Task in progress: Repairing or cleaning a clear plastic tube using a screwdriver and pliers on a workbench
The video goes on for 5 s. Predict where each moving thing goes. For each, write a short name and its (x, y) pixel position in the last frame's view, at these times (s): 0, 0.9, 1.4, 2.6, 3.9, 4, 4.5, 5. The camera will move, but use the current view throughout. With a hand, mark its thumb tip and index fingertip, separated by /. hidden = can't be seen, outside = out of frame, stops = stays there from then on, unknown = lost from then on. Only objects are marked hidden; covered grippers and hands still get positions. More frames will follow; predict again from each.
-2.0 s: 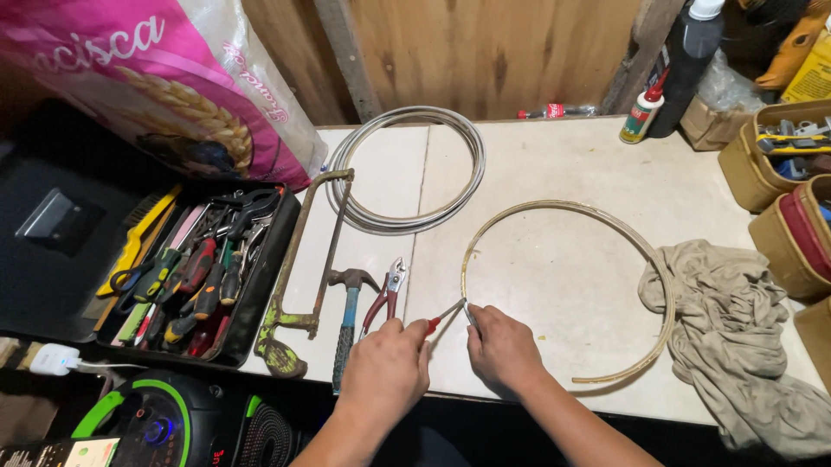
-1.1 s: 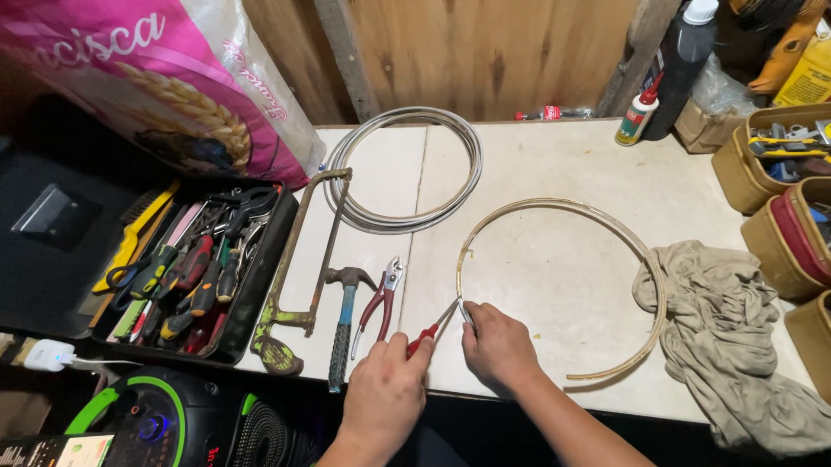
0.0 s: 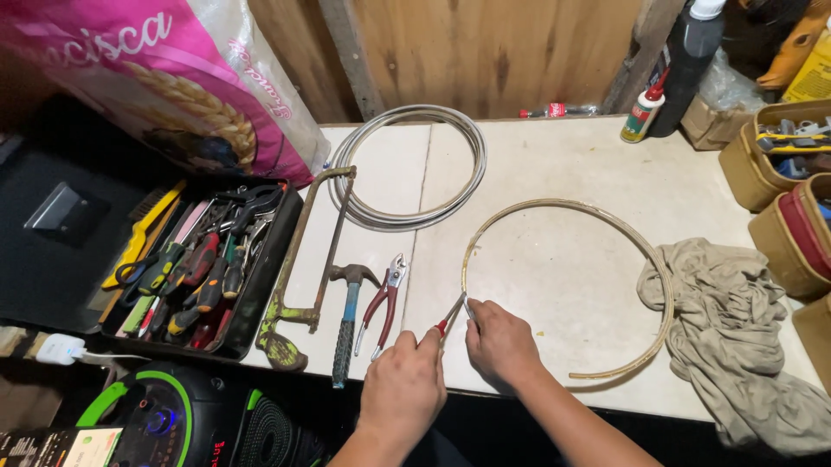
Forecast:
red-handled screwdriver: (441, 327) (436, 279) (435, 286) (437, 286) (408, 293) (402, 288) (425, 298) (415, 291)
curved tube with yellowed clear plastic sleeve: (557, 202) (530, 194) (527, 193) (527, 194) (545, 189) stops
left hand: (437, 355)/(435, 328) (435, 268)/(427, 239) (433, 264)/(420, 241) (436, 258)/(422, 239) (414, 287)/(405, 262) (406, 277)/(395, 258) (427, 288)/(415, 274) (408, 287)/(395, 275)
right hand: (471, 322)/(470, 300) (483, 348)/(477, 330) (475, 340)/(471, 323) (474, 339)/(466, 315) (480, 340)/(481, 318) (480, 340)/(480, 326) stops

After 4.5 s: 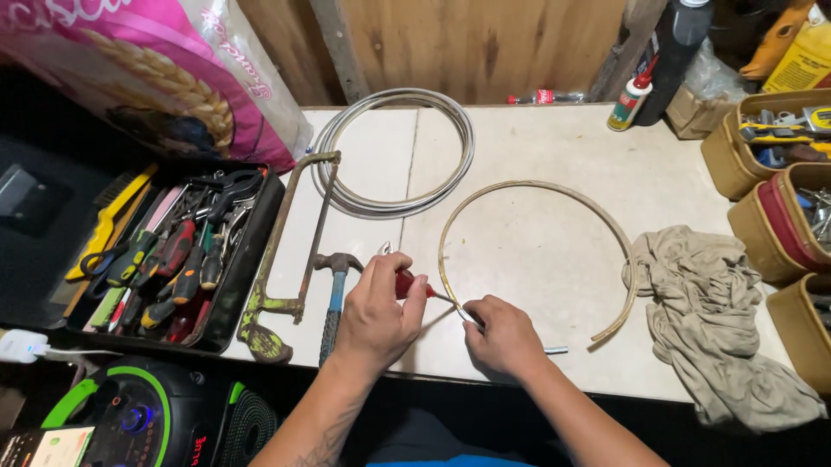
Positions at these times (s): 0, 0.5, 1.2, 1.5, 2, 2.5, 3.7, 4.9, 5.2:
red-handled screwdriver: (418, 288) (407, 281) (411, 277) (407, 264) (408, 279) (398, 295) (442, 324) (443, 346) (453, 355)
curved tube with yellowed clear plastic sleeve: (531, 183) (536, 182) (533, 184) (531, 183) (532, 171) (534, 171) (533, 183) (544, 184) (561, 204)
left hand: (419, 277)/(407, 262) (400, 276)/(386, 264) (411, 275)/(403, 264) (405, 252)/(392, 242) (413, 275)/(402, 272) (380, 284)/(372, 285) (422, 357)/(429, 355) (435, 384)/(433, 350) (455, 389)/(450, 362)
right hand: (466, 324)/(465, 310) (466, 326)/(465, 311) (465, 325)/(465, 310) (465, 324)/(464, 309) (464, 325)/(464, 311) (464, 327)/(465, 313) (466, 325)/(473, 326) (465, 326)/(469, 322) (484, 339)/(488, 336)

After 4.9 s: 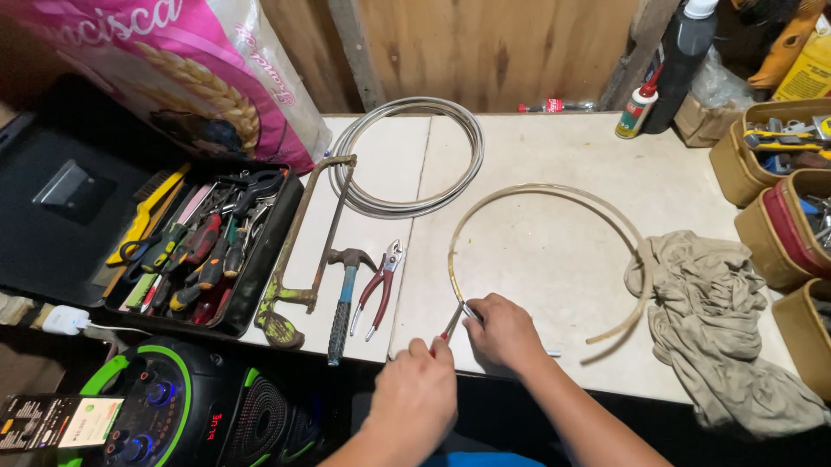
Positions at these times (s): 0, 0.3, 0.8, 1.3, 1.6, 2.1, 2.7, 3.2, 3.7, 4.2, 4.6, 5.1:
red-handled screwdriver: (444, 337) (453, 345) (460, 334) (447, 328) (448, 330) (457, 332) (454, 328) (461, 327) stops
curved tube with yellowed clear plastic sleeve: (547, 187) (562, 206) (555, 205) (556, 201) (550, 202) (551, 201) (555, 199) (557, 199) stops
left hand: (435, 373)/(434, 340) (453, 377)/(450, 351) (466, 376)/(466, 347) (451, 358)/(447, 332) (453, 373)/(448, 334) (466, 378)/(458, 339) (466, 372)/(455, 337) (471, 370)/(459, 332) (476, 363)/(462, 328) (475, 376)/(467, 333) (470, 367)/(463, 328) (469, 364)/(461, 328)
right hand: (468, 321)/(472, 318) (486, 335)/(490, 332) (469, 323)/(471, 323) (472, 316)/(469, 302) (471, 316)/(470, 303) (475, 315)/(471, 318) (475, 311)/(480, 323) (476, 308)/(484, 323) (476, 310)/(487, 326) stops

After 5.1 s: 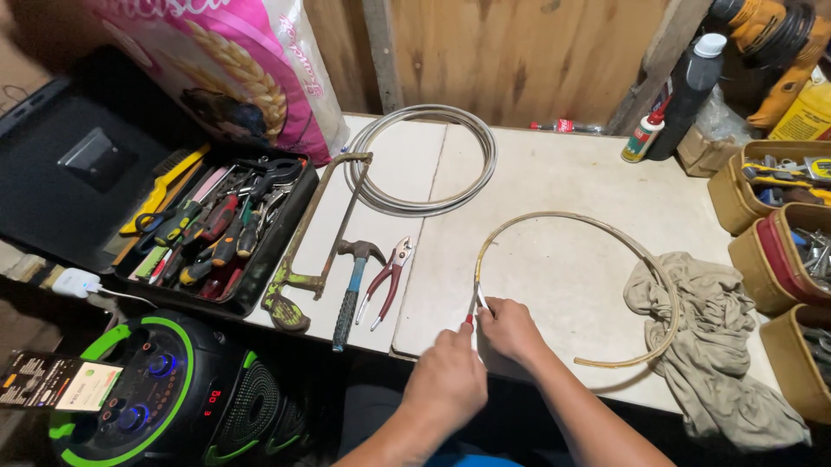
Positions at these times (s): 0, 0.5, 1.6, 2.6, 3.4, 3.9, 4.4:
red-handled screwdriver: (469, 320) (466, 325) (467, 321) (462, 333) (443, 328) (452, 330) (454, 330)
curved tube with yellowed clear plastic sleeve: (570, 214) (570, 216) (568, 212) (562, 216) (551, 217) stops
left hand: (474, 358)/(467, 324) (472, 367)/(468, 334) (474, 359)/(468, 325) (463, 360)/(465, 337) (438, 360)/(437, 330) (458, 371)/(455, 341) (460, 371)/(458, 344)
right hand: (484, 309)/(493, 326) (483, 307)/(496, 324) (483, 309)/(495, 326) (478, 314)/(483, 328) (473, 322)/(481, 336) stops

